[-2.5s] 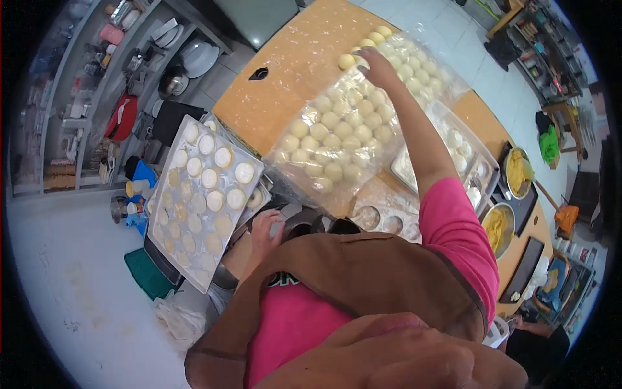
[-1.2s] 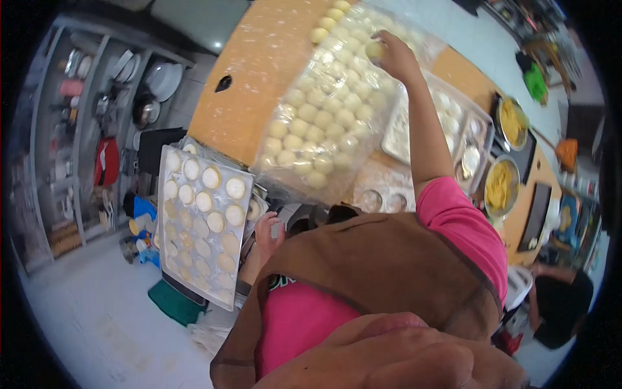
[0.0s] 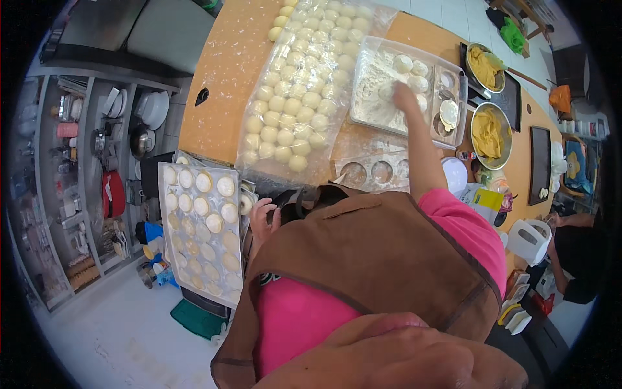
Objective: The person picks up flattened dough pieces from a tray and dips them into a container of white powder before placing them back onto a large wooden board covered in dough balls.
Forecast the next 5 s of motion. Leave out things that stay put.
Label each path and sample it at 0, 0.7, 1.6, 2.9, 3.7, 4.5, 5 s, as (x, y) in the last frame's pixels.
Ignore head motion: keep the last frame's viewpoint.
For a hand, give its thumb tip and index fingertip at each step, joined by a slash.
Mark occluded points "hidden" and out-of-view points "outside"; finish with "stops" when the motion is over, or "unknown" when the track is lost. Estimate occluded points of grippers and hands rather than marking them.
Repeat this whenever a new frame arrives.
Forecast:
pale yellow dough ball: (389, 91) (390, 83) hidden hidden (396, 80) stops
pale yellow dough ball: (275, 34) (275, 34) (274, 38) (295, 24) (369, 89) (376, 101) (391, 95)
left hand: (277, 207)/(271, 203) (276, 210)/(270, 206) (268, 218)/(262, 215) (270, 210)/(265, 206) (275, 206)/(270, 203) stops
right hand: (392, 88)/(388, 81) (397, 85)/(388, 73) (271, 37)/(262, 34) (299, 28)/(297, 9) (368, 114)/(371, 106) (378, 108)/(371, 95) (395, 102)/(384, 88)

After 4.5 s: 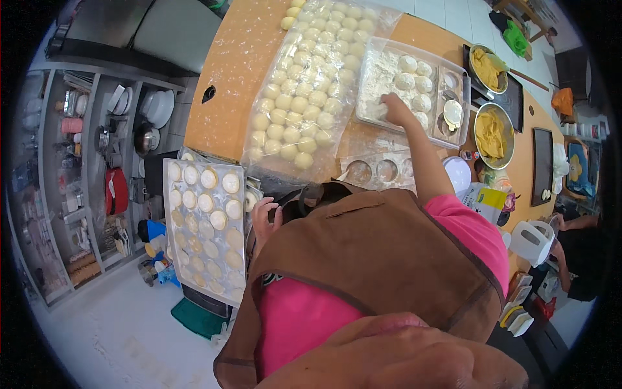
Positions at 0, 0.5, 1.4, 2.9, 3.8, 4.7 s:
pale yellow dough ball: (385, 101) (400, 96) hidden hidden (404, 95) (404, 95)
pale yellow dough ball: (288, 22) (288, 22) (291, 24) (331, 18) (378, 97) (397, 109)
left hand: (280, 206)/(275, 202) (282, 205)/(278, 200) (265, 209)/(260, 204) (270, 206)/(264, 202) (289, 197)/(285, 192) (288, 196)/(285, 192)
right hand: (387, 108)/(381, 95) (404, 103)/(394, 89) (293, 23)/(280, 18) (331, 23)/(326, 4) (382, 112)/(387, 108) (402, 113)/(396, 100)

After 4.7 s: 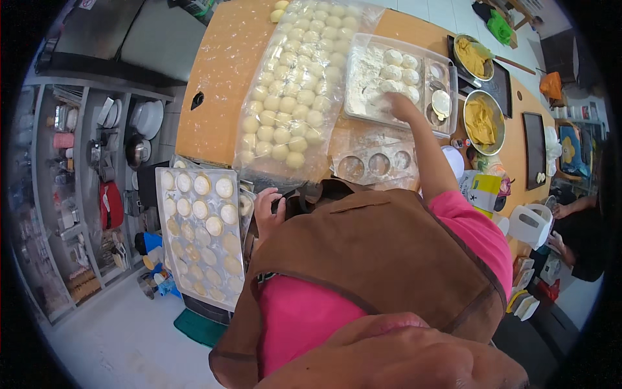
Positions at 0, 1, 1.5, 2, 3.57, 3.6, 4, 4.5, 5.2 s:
pale yellow dough ball: (277, 16) (277, 16) (278, 21) (274, 16) (362, 87) (360, 86) (371, 82) (371, 56) (379, 54)
left hand: (281, 198)/(277, 194) (263, 202)/(259, 198) (265, 202)/(261, 198) (264, 199)/(259, 196) (278, 211)/(273, 208) (277, 212)/(272, 209) (279, 209)/(275, 206) stops
right hand: (387, 106)/(381, 94) (285, 24)/(277, 14) (283, 20)/(270, 15) (278, 14)/(268, 10) (358, 101)/(352, 93) (358, 97)/(354, 89) (367, 82)/(362, 73) (373, 67)/(365, 55) (385, 56)/(376, 43)

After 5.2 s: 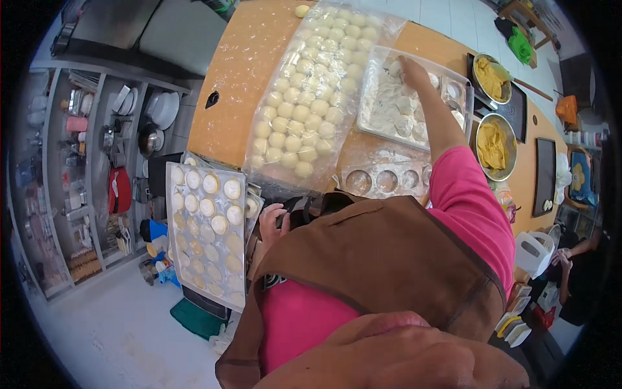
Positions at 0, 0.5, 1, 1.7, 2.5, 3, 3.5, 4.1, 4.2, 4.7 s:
pale yellow dough ball: (302, 11) (302, 11) (302, 11) (302, 11) (302, 11) (302, 11) (301, 14) outside outside (348, 29)
left hand: (285, 215)/(281, 211) (285, 210)/(281, 206) (284, 212)/(280, 209) (283, 213)/(280, 210) (279, 210)/(274, 205) (270, 204)/(266, 200) (274, 216)/(269, 213) (272, 212)/(267, 209) (271, 212)/(267, 210) (266, 212)/(261, 209)
right hand: (401, 70)/(393, 56) (400, 91)/(394, 84) (403, 109)/(397, 104) (394, 71)/(392, 59) (401, 75)/(394, 63) (316, 24)/(308, 13) (305, 17)/(293, 12) outside outside (348, 30)/(339, 19)

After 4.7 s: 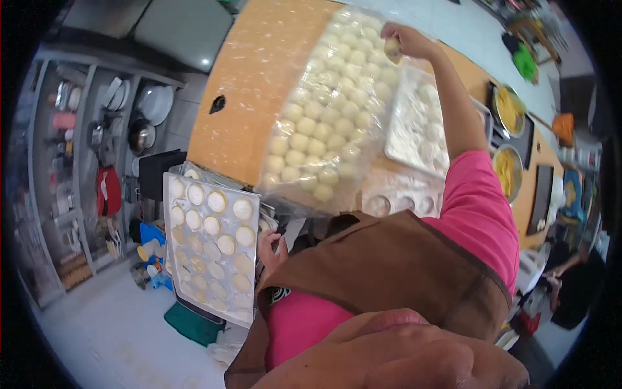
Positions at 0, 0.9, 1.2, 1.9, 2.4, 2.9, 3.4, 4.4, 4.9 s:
clear plastic sheet: (330, 107) (330, 107) (330, 107) (330, 107) (330, 107) (330, 107) (336, 114) (350, 139) (356, 150)
pale yellow dough ball: (392, 46) (410, 114) (407, 129) hidden hidden hidden hidden hidden hidden
left hand: (283, 235)/(278, 232) (300, 238)/(297, 236) (302, 237)/(298, 234) (298, 240)/(293, 237) (309, 207)/(291, 201) (295, 196)/(300, 197) (298, 206)/(299, 210) (339, 235)/(339, 237) (347, 245)/(346, 246)
right hand: (393, 48)/(385, 34) (411, 117)/(408, 112) (410, 134)/(404, 125) (427, 111)/(419, 98) (403, 121)/(404, 116) (400, 132)/(400, 131) (369, 155)/(371, 154) (410, 136)/(412, 147) (427, 133)/(424, 141)

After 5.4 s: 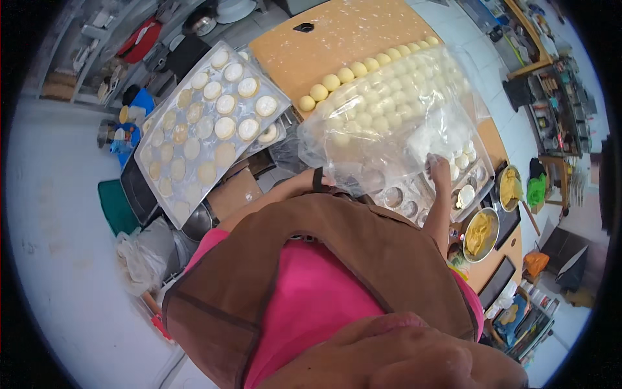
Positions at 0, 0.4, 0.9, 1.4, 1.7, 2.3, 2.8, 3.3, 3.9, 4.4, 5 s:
clear plastic sheet: (389, 119) (388, 111) (389, 110) (392, 107) (385, 93) (389, 98) (387, 97) (375, 96) (389, 105) stops
pale yellow dough ball: (307, 103) (307, 103) (304, 103) (310, 81) (437, 99) (415, 143) (429, 156) (433, 138) hidden hidden hidden
pale yellow dough ball: (319, 92) (319, 92) (319, 92) (319, 92) (319, 92) (319, 92) (319, 92) (319, 92) (319, 92) (319, 93) (330, 59)
left hand: (335, 180)/(332, 184) (332, 184)/(329, 182) (333, 184)/(332, 183) (332, 175)/(331, 178) (303, 128)/(309, 132) (296, 122)/(303, 128) (303, 129)/(315, 131) (304, 137)/(316, 139) (323, 184)/(327, 185) (324, 177)/(326, 180) (321, 169)/(321, 173)
right hand: (429, 152)/(431, 163) (348, 94)/(341, 80) (304, 103)/(304, 99) (308, 86)/(311, 72) (425, 98)/(436, 91) (417, 140)/(420, 131) (430, 155)/(427, 145) (442, 147)/(443, 135) (331, 81)/(324, 69) (321, 99)/(317, 86) (328, 66)/(333, 51)

